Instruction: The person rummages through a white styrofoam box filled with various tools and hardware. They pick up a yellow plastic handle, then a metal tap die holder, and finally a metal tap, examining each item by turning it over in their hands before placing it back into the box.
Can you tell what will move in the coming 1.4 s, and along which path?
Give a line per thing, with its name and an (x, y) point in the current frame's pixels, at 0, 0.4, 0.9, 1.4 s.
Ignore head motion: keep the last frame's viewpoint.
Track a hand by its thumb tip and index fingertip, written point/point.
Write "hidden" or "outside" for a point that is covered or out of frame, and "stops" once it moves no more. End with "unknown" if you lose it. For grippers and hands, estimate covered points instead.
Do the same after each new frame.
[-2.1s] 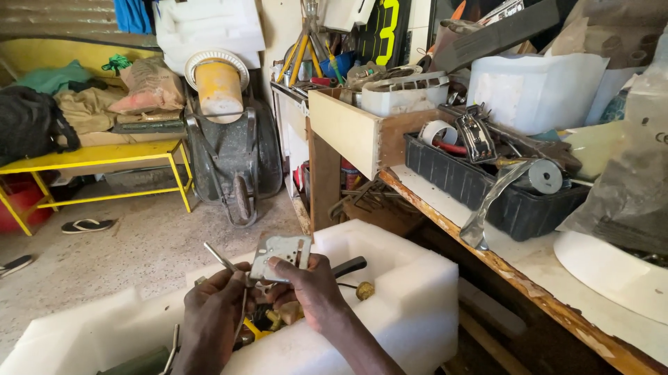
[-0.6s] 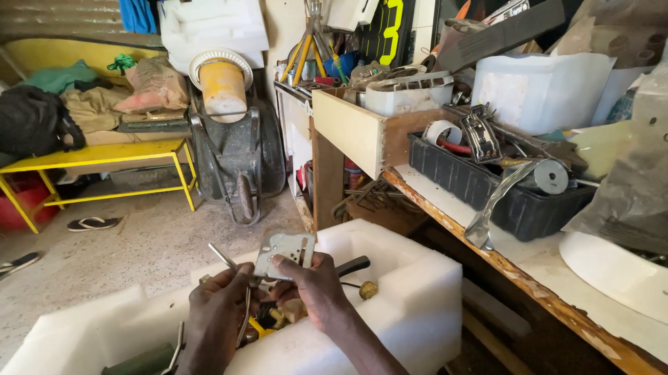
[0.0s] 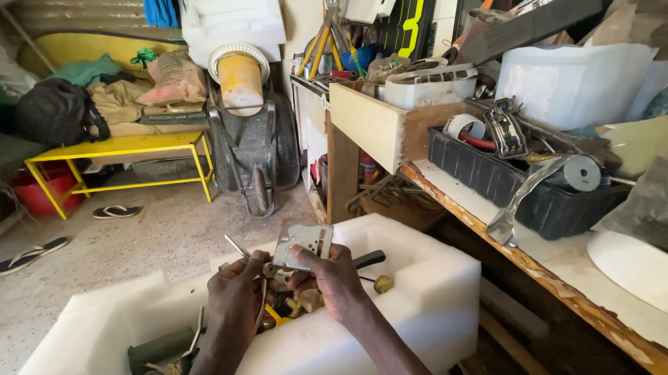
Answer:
left hand: (256, 256)/(269, 257) (256, 258)/(266, 258) (262, 272)/(269, 254) (259, 264)/(268, 255)

